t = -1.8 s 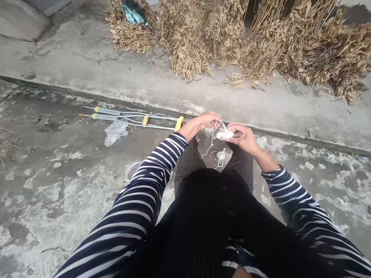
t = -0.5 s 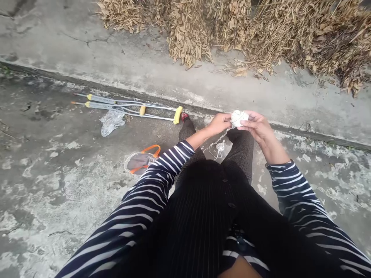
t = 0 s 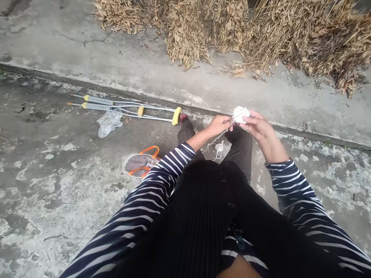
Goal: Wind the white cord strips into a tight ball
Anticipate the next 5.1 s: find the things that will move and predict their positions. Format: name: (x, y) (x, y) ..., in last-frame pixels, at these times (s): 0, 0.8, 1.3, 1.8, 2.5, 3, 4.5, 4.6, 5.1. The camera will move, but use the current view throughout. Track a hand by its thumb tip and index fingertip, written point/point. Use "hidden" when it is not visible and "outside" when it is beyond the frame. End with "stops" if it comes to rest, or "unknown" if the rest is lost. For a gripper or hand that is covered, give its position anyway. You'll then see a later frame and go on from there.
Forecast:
white cord ball: (241, 115) (287, 74) (295, 72) (306, 69) (253, 100) (255, 96) (223, 137) (224, 135) (230, 129)
left hand: (230, 125)/(233, 129) (221, 127)/(220, 129) (209, 65)/(213, 69) (236, 70)/(238, 63) (237, 115)/(239, 118) (235, 123)/(235, 121) (216, 98)/(218, 101) (213, 106)/(214, 106) (224, 130)/(231, 123)
right hand: (240, 118)/(241, 112) (285, 78)/(293, 67) unknown

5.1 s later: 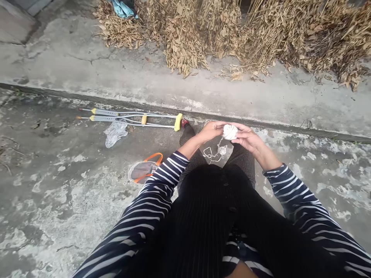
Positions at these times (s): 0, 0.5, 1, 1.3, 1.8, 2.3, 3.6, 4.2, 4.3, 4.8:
white cord ball: (230, 132) (227, 133) (242, 125) (251, 116) (251, 115) (244, 112) (241, 114) (261, 100) (261, 101) (248, 106)
left hand: (225, 133)/(231, 126) (223, 130)/(228, 131) (226, 132)/(228, 134) (227, 136)/(228, 138) (230, 133)/(230, 137) (238, 120)/(239, 111) (230, 120)/(231, 125) (230, 126)/(228, 128) (230, 134)/(230, 133) (245, 112)/(243, 118)
right hand: (233, 135)/(230, 124) (229, 137)/(227, 126) (244, 130)/(242, 118) (251, 120)/(252, 110) (251, 120)/(256, 109) (244, 116)/(249, 106) (241, 118)/(246, 109) (258, 107)/(265, 96) (260, 105)/(266, 95) (247, 111)/(252, 101)

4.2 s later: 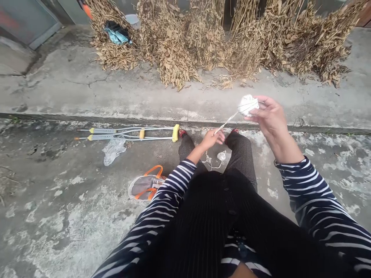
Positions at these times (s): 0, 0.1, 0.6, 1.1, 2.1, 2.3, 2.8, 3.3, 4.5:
white cord ball: (248, 105) (249, 106) (238, 111) (241, 109) (234, 114) (239, 111) (244, 115) (234, 124) (225, 125)
left hand: (224, 132)/(224, 134) (226, 139)/(226, 138) (236, 117)/(235, 123) (230, 133)/(229, 132) (231, 138)/(230, 143) (230, 133)/(229, 140) (226, 130)/(226, 137) (232, 145)/(231, 148) (223, 134)/(226, 137)
right hand: (247, 112)/(252, 101) (248, 110)/(253, 100) (237, 116)/(241, 107) (241, 114)/(245, 105) (233, 119)/(237, 109) (238, 117)/(242, 105) (245, 121)/(248, 110) (234, 129)/(235, 118) (229, 124)/(222, 121)

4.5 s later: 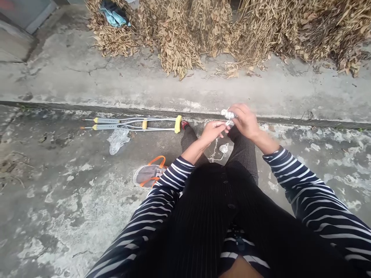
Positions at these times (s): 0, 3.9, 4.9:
white cord ball: (228, 117) (241, 113) (228, 130)
left hand: (226, 126)/(229, 130) (199, 143)/(199, 144) unknown
right hand: (233, 116)/(226, 113) (240, 117)/(242, 111) (228, 131)/(229, 127)

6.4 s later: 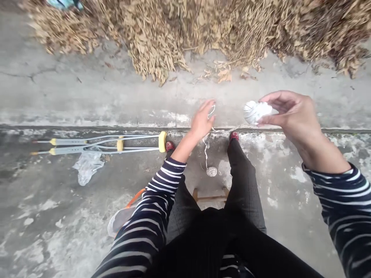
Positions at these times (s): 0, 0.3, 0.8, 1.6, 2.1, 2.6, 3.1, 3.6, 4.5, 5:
white cord ball: (257, 112) (303, 87) (283, 136) (269, 217) (264, 165) (289, 184) (354, 103) (253, 171) (361, 46) hidden
left hand: (216, 119)/(217, 104) (287, 125)/(281, 121) (313, 122)/(312, 132) (218, 131)/(215, 129) (258, 141)/(268, 126) (263, 164)/(254, 162) (268, 212)/(250, 198) (261, 147)/(249, 164) (225, 153)/(221, 158) (200, 107)/(196, 114)
right hand: (253, 123)/(261, 105) (302, 91)/(312, 76) (282, 142)/(281, 132) (271, 243)/(268, 190) (278, 206)/(267, 159) (303, 214)/(293, 153) (341, 113)/outside (256, 177)/(252, 166) (338, 74)/outside unknown

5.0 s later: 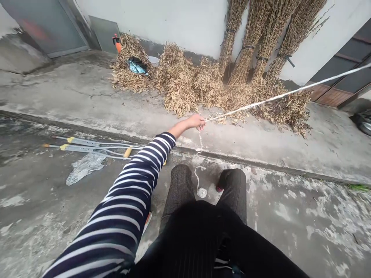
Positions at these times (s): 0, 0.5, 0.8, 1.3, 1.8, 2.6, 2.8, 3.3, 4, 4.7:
white cord ball: (262, 104) (275, 105) (283, 106) (253, 112) (252, 116) (241, 116) (241, 116) (226, 139) (219, 153) (225, 164)

